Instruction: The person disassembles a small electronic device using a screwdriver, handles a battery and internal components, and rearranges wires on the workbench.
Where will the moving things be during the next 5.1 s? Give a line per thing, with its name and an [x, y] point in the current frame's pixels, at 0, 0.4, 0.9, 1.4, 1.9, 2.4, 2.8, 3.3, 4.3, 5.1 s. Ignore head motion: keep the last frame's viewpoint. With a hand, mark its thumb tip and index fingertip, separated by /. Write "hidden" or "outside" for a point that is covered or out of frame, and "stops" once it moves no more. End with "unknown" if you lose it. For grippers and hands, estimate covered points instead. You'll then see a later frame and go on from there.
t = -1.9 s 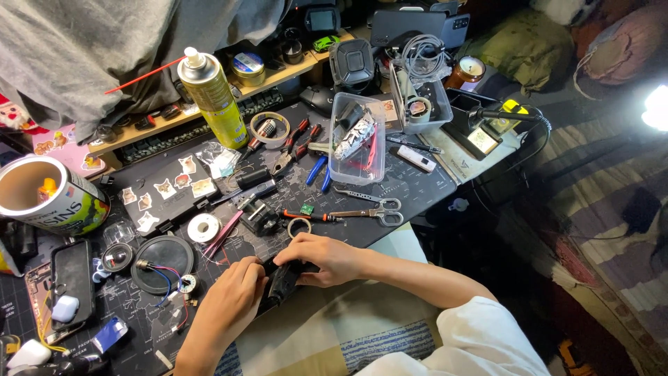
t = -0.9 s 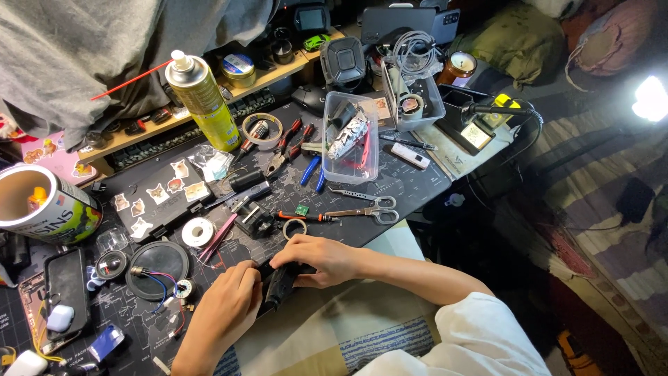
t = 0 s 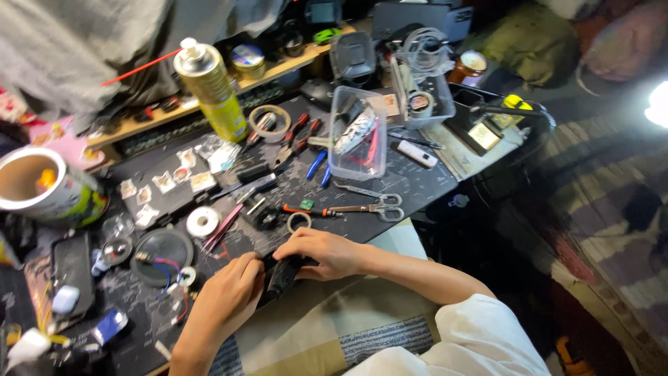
black device body with purple battery: [268, 282] [269, 280] [269, 281] [272, 282] [272, 283] [271, 283] [272, 283] [249, 286] [244, 276] [251, 260]
black device cover shell: [284, 275] [285, 274] [282, 276] [275, 279] [273, 279] [273, 280] [275, 278] [279, 271] [275, 247] [269, 249]
left hand: [260, 275]/[256, 279] [260, 273]/[258, 275] [258, 274]/[258, 276] [256, 285]/[260, 273] [255, 292]/[260, 274] [256, 290]/[259, 273] [256, 290]/[259, 273] [250, 302]/[223, 287] [256, 276]/[216, 257] [259, 269]/[244, 245]
right hand: [294, 276]/[278, 257] [295, 274]/[279, 255] [291, 276]/[277, 261] [284, 281]/[270, 263] [283, 284]/[269, 264] [284, 284]/[270, 264] [286, 282]/[271, 263] [286, 275]/[269, 260] [287, 267]/[271, 241] [282, 273]/[266, 242]

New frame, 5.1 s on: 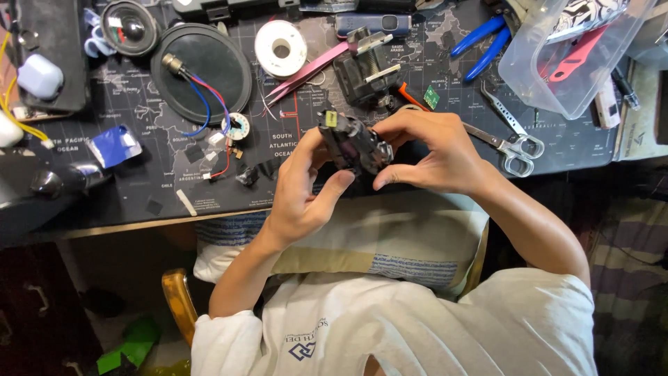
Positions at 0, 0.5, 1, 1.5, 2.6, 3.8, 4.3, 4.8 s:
black device body with purple battery: [342, 151] [334, 151] [330, 169] [331, 173] [340, 171] [331, 171] [332, 174] [331, 177]
black device cover shell: [367, 144] [365, 145] [368, 148] [363, 163] [364, 161] [417, 145] [426, 160] [424, 166]
left hand: [349, 169]/[341, 125] [343, 178]/[329, 123] [338, 191]/[322, 139] [344, 196]/[323, 141] [348, 197]/[335, 146] [346, 201]/[330, 142] [348, 195]/[328, 149] [349, 192]/[325, 147]
right hand: [371, 184]/[368, 133] [371, 187]/[367, 137] [379, 185]/[371, 136] [378, 202]/[367, 152] [376, 203]/[367, 150] [401, 188]/[388, 167] [410, 197]/[397, 184] [391, 195]/[396, 179]

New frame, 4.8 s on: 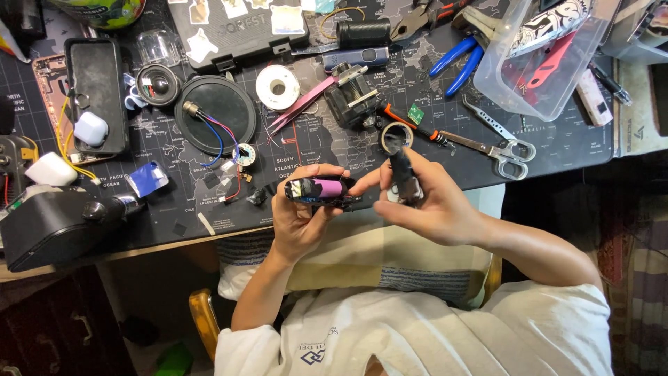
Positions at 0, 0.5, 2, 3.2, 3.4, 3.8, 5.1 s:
black device body with purple battery: [324, 192] [327, 199] [316, 201] [311, 188] [309, 190] [315, 191] [313, 169]
black device cover shell: [403, 175] [387, 166] [337, 188] [336, 172] [352, 159] [374, 159] [359, 156]
left hand: [341, 205]/[316, 167] [344, 208]/[322, 176] [329, 212]/[305, 180] [320, 212]/[302, 165] [320, 213]/[301, 163] [325, 214]/[305, 164] [340, 208]/[317, 154]
right hand: [377, 204]/[380, 189] [352, 197]/[369, 185] [357, 197]/[319, 169] [355, 171]/[320, 165] [369, 170]/[341, 147] [385, 183]/[362, 143] [362, 178]/[352, 143]

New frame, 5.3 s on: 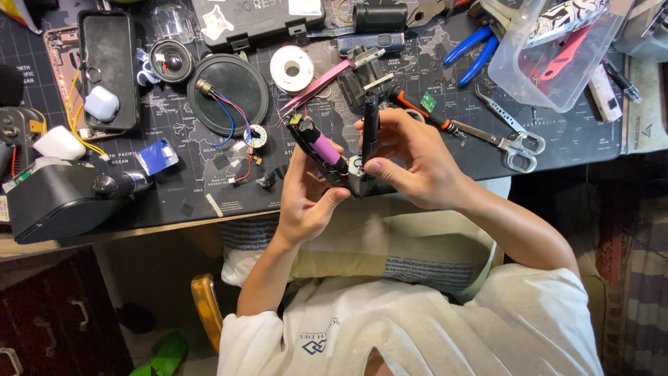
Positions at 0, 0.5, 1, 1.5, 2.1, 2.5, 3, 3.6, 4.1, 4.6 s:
black device body with purple battery: [322, 149] [322, 159] [326, 158] [325, 153] [322, 149] [318, 144] [321, 147] [315, 143] [315, 148] [329, 162]
black device cover shell: [368, 141] [369, 142] [357, 147] [358, 138] [364, 130] [365, 128] [369, 135] [361, 141] [364, 145] [363, 164]
left hand: [347, 188]/[327, 136] [349, 191]/[310, 135] [348, 187]/[311, 134] [346, 185]/[303, 133] [343, 182]/[316, 129] [340, 179]/[310, 124] [344, 180]/[311, 125] [336, 177]/[306, 128] [336, 180]/[309, 132] [350, 192]/[324, 138]
right hand: [367, 166]/[361, 126] [371, 166]/[359, 131] [363, 174]/[343, 125] [363, 171]/[343, 122] [366, 178]/[351, 171] [363, 177]/[352, 173] [364, 178]/[358, 180] [362, 175]/[357, 177] [358, 185]/[357, 180] [362, 198]/[374, 162]

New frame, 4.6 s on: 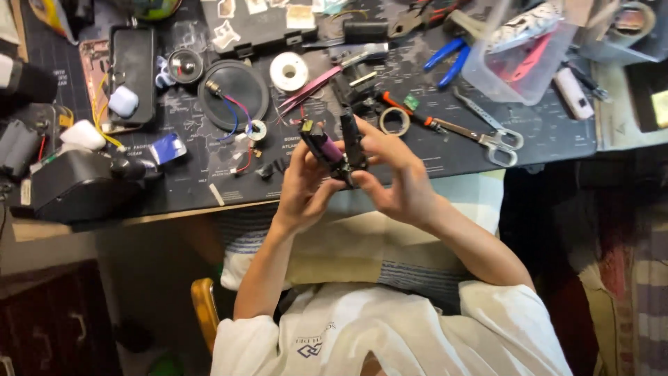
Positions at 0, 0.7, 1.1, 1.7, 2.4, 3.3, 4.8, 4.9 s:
black device cover shell: [353, 143] [353, 147] [351, 147] [345, 146] [346, 146] [341, 147] [360, 136] [374, 114]
left hand: [345, 180]/[321, 130] [346, 183]/[321, 131] [345, 182]/[319, 132] [340, 178]/[316, 127] [339, 181]/[315, 129] [332, 159]/[330, 125] [333, 162]/[315, 123] [336, 162]/[318, 126]
right hand: [353, 175]/[362, 141] [359, 169]/[358, 125] [358, 163]/[351, 122] [359, 161]/[346, 124] [360, 160]/[348, 125] [355, 158]/[342, 123] [350, 161]/[367, 100] [355, 147]/[394, 79]

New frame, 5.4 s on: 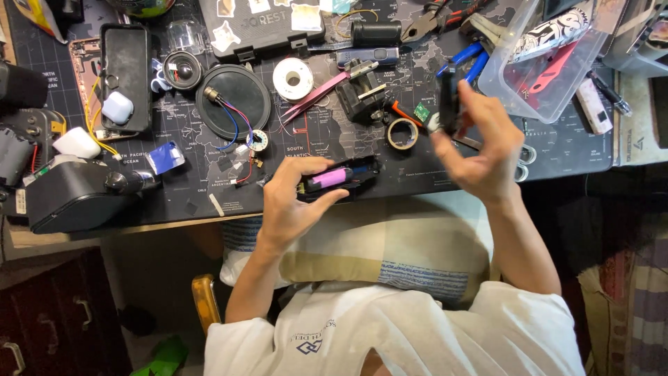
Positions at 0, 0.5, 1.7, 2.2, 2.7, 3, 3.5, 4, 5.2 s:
black device body with purple battery: [338, 179] [342, 173] [325, 169] [319, 168] [314, 162] [312, 161] [318, 172] stops
black device cover shell: [448, 102] [428, 83] [424, 91] stops
left hand: [346, 189]/[323, 172] [343, 184]/[354, 177] [359, 168]/[349, 160] [360, 162]/[351, 156] [355, 146]/[349, 144] [366, 149]/[358, 140] [37, 107]/[20, 97] outside [172, 77]/[153, 64]
right hand: [434, 130]/[465, 86] [434, 104]/[439, 67] [361, 174]/[355, 153] [360, 169]/[355, 149] [356, 167]/[353, 154] [355, 166]/[361, 156] [352, 178]/[342, 152] [344, 186]/[338, 153] [443, 112]/[438, 117]

